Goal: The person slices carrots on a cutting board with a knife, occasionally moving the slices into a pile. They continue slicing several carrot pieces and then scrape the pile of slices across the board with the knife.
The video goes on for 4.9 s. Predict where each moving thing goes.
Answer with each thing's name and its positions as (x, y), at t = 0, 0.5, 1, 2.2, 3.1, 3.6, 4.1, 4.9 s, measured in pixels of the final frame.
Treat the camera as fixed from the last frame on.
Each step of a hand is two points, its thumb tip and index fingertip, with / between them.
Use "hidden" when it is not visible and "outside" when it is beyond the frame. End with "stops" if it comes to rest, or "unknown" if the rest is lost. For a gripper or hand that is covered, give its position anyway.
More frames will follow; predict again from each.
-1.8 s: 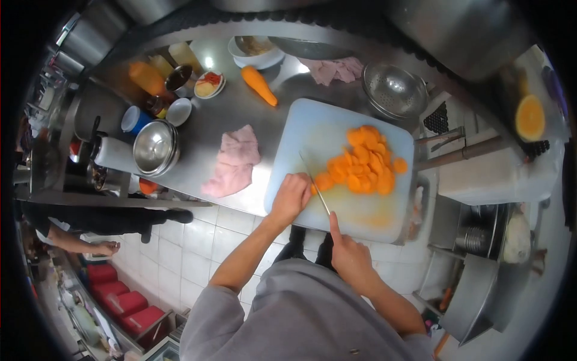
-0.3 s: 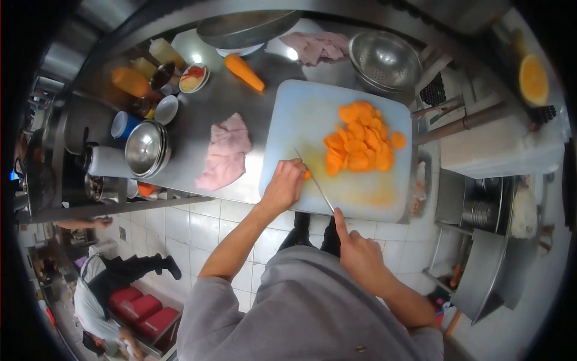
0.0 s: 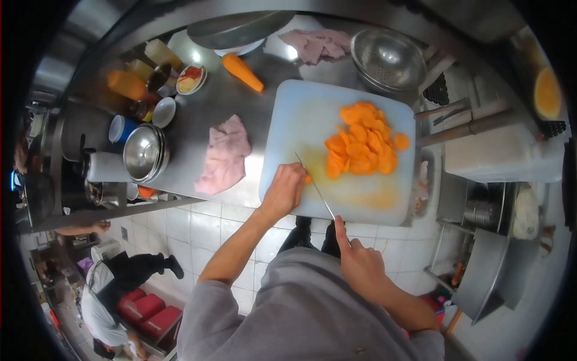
kitchen knife with orange handle: (328, 208) (325, 205) (320, 189) (322, 197) (325, 205) (312, 184) (321, 198) (317, 193)
right hand: (346, 253)/(341, 215) (343, 247)/(336, 212) (339, 231)/(331, 194) (342, 243)/(333, 206) (345, 249)/(339, 210) (329, 222)/(321, 187) (343, 244)/(334, 204) (337, 237)/(328, 197)

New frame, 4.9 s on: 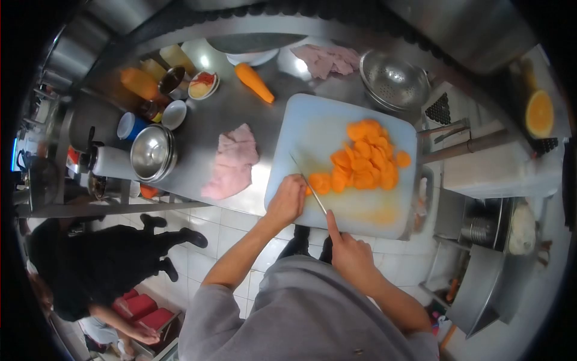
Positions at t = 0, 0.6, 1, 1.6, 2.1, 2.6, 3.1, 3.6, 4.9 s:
kitchen knife with orange handle: (321, 204) (316, 191) (328, 203) (319, 207) (323, 210) (317, 196) (324, 217) (320, 205) (318, 200)
right hand: (338, 246)/(332, 208) (331, 229)/(325, 197) (344, 244)/(338, 209) (330, 247)/(327, 213) (338, 256)/(333, 218) (330, 233)/(324, 200) (338, 260)/(335, 222) (335, 248)/(328, 211) (330, 234)/(325, 200)

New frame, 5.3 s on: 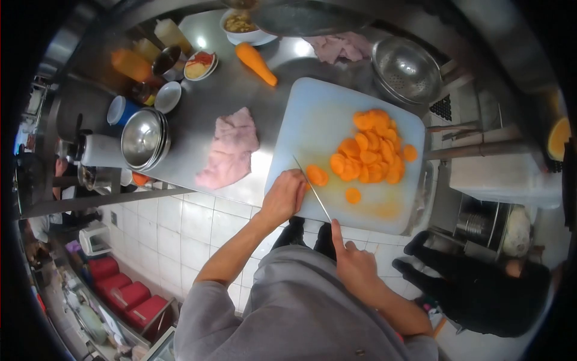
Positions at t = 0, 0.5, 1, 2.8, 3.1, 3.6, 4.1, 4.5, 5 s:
kitchen knife with orange handle: (325, 210) (349, 167) (309, 170) (314, 170) (314, 170) (318, 172) (330, 183) (356, 181) (338, 209)
short carrot stub: (306, 187) (302, 188) (279, 197) hidden hidden hidden hidden hidden hidden
whole peeled carrot: (256, 63) (256, 63) (256, 63) (256, 63) (256, 63) (257, 65) (219, 80) (305, 180) (300, 201)
left hand: (303, 183)/(304, 176) (305, 189)/(305, 178) (265, 196)/(268, 171) (273, 232)/(271, 232) (274, 211)/(274, 206) (265, 53)/(241, 54) (216, 64)/(230, 64) (307, 189)/(310, 162) (325, 194)/(330, 188)
right hand: (342, 256)/(337, 219) (364, 202)/(364, 174) (334, 205)/(333, 185) (395, 248)/(391, 235) (356, 241)/(356, 224) (336, 201)/(338, 181) (338, 212)/(345, 195) (363, 210)/(371, 198) (345, 244)/(351, 221)

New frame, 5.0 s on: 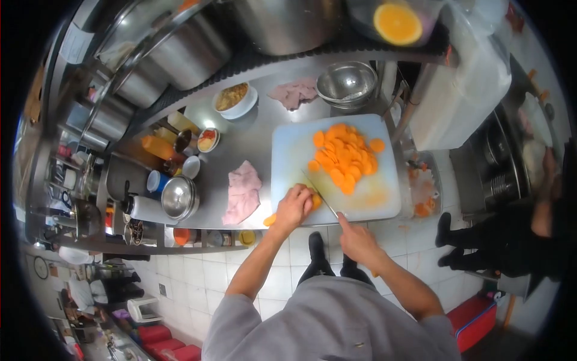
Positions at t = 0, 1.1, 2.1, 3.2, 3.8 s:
kitchen knife with orange handle: (332, 210) (330, 215) (372, 211) (361, 216) (328, 199)
whole peeled carrot: (294, 209) (293, 208) (288, 191) (289, 162) (289, 162)
carrot end piece: hidden hidden (331, 189) (329, 191) (383, 195)
left hand: (311, 198)/(312, 191) (308, 194)/(309, 187) (305, 192)/(298, 174) (325, 187)/(317, 180) (370, 200)/(373, 186)
right hand: (343, 235)/(342, 214) (346, 249)/(338, 217) (379, 232)/(380, 205) (384, 227)/(368, 219) (380, 199)/(382, 187)

